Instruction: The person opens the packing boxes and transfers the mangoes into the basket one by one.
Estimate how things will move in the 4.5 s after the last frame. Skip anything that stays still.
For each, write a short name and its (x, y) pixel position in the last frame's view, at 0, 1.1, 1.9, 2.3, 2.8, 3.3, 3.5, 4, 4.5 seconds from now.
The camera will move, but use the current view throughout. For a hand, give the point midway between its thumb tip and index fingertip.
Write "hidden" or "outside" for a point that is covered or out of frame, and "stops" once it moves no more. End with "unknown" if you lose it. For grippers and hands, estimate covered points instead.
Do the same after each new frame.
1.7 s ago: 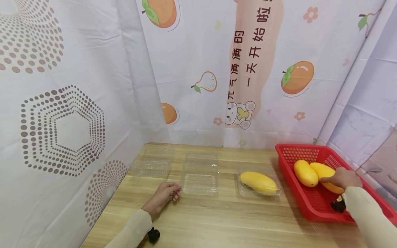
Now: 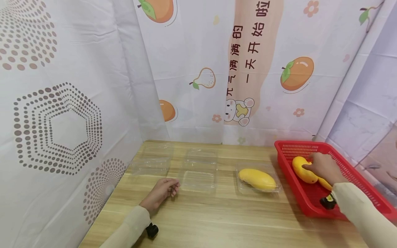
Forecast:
left hand: (177, 186) (181, 184) (201, 194) (217, 196) (232, 198) (235, 196) (236, 195) stops
right hand: (307, 166) (278, 172) (262, 178) (255, 184) (248, 190) (243, 194) stops

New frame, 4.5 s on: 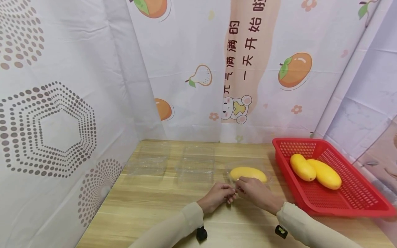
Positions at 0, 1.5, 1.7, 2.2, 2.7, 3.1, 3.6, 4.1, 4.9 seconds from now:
right hand: (238, 193) (237, 190) (239, 189) (248, 189) (250, 188) (251, 187) (251, 187) (252, 186) (258, 188)

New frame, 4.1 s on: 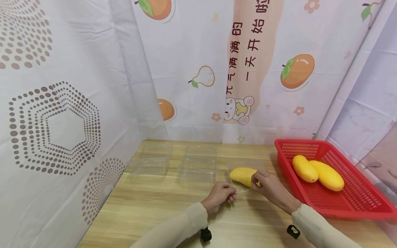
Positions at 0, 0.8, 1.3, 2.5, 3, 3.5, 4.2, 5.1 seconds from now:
right hand: (254, 186) (260, 189) (264, 184) (267, 158) (268, 150) (266, 145) (262, 154) (261, 162)

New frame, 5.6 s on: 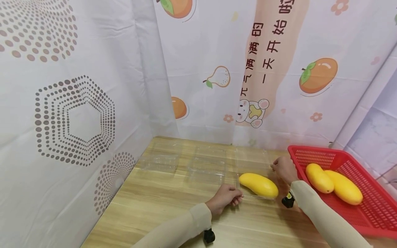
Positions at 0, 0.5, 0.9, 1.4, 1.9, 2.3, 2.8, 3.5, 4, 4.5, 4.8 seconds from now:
right hand: (273, 169) (273, 170) (272, 168) (264, 172) (261, 181) (263, 188) (263, 191) (262, 192) (263, 191) (264, 188) (265, 186)

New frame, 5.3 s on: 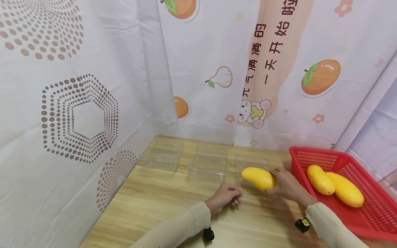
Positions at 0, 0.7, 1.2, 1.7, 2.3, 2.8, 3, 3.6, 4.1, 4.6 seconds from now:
yellow mango: (259, 178) (262, 175) (265, 173) (269, 170) (273, 166) (278, 165) (281, 165) (288, 164) (296, 164) (307, 166)
right hand: (267, 185) (269, 181) (272, 179) (275, 177) (279, 173) (283, 174) (285, 174) (293, 175) (300, 173) (311, 175)

